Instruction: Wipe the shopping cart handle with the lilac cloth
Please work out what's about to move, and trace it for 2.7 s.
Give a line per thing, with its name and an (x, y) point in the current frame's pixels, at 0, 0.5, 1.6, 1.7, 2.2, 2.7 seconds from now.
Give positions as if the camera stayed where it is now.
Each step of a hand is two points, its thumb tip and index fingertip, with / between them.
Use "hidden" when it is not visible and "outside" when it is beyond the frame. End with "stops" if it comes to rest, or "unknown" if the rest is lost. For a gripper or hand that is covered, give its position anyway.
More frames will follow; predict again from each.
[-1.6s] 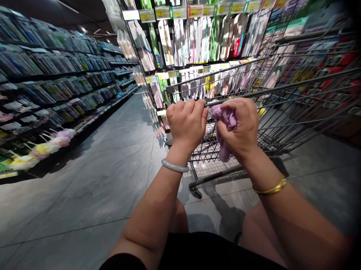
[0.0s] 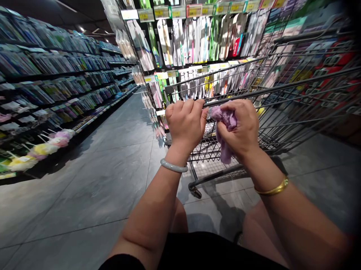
lilac cloth: (226, 121) (218, 129) (227, 121) (237, 114) (243, 112) (246, 110)
right hand: (222, 123)/(222, 110) (214, 130)/(212, 119) (225, 121)/(223, 109) (234, 114)/(235, 102) (242, 110)/(245, 98) (244, 109)/(248, 98)

